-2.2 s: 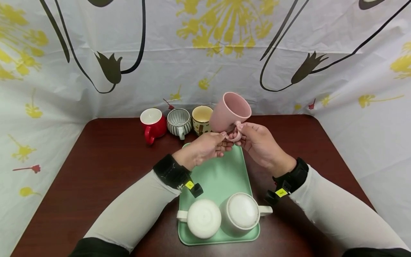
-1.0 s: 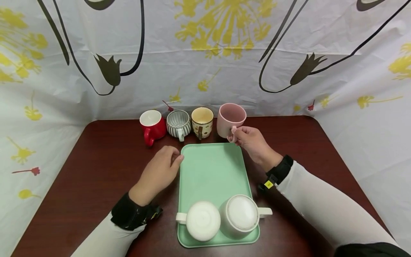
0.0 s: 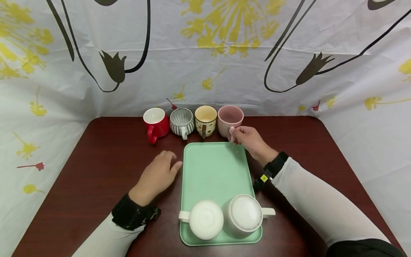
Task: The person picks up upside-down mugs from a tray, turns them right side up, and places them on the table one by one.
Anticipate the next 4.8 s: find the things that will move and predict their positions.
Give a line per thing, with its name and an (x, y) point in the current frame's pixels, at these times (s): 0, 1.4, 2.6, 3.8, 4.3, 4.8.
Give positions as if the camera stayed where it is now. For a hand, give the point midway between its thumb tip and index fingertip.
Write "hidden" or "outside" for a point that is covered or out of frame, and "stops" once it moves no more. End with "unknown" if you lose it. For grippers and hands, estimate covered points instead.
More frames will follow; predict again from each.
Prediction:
large off-white ribbed mug: (244, 216) (244, 216) (243, 216) (244, 206) (247, 178) (243, 157)
right hand: (234, 136) (266, 180) (269, 217) (270, 202) (276, 179) (267, 165)

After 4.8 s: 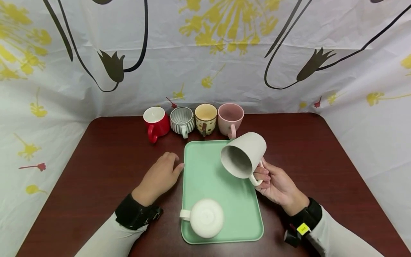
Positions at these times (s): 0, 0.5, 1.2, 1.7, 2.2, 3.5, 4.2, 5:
large off-white ribbed mug: (244, 155) (241, 149) (220, 134) (215, 128) (215, 129) (217, 134) (244, 116) (260, 115)
left hand: (183, 165) (194, 165) (223, 161) (219, 157) (217, 157) (218, 156) (245, 135) (264, 133)
right hand: (268, 163) (263, 158) (239, 146) (231, 147) (219, 154) (216, 165) (248, 183) (259, 188)

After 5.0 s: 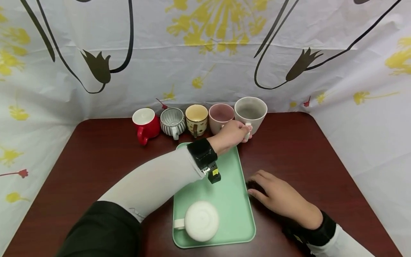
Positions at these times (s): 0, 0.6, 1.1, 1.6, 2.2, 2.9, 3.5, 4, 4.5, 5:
left hand: (254, 133) (255, 133) (253, 134) (253, 139) (217, 140) (192, 157) (193, 179) (184, 218) (179, 228) (183, 224)

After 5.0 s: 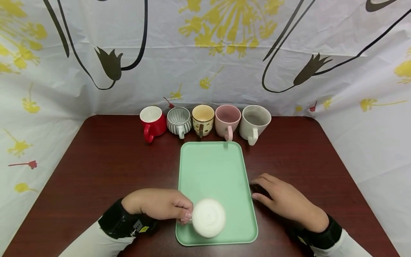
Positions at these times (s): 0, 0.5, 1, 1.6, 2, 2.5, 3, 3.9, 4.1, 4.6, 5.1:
white steel-lined mug: (209, 218) (211, 212) (214, 194) (222, 146) (222, 146) (223, 146) (223, 144) (227, 143) (228, 143) (239, 134) (289, 112)
left hand: (188, 222) (193, 211) (196, 188) (202, 152) (204, 152) (206, 153) (208, 156) (222, 163) (221, 165) (210, 160) (188, 159)
right hand: (255, 191) (254, 191) (254, 191) (253, 191) (248, 191) (232, 182) (230, 170) (233, 160) (235, 160) (251, 152) (297, 126)

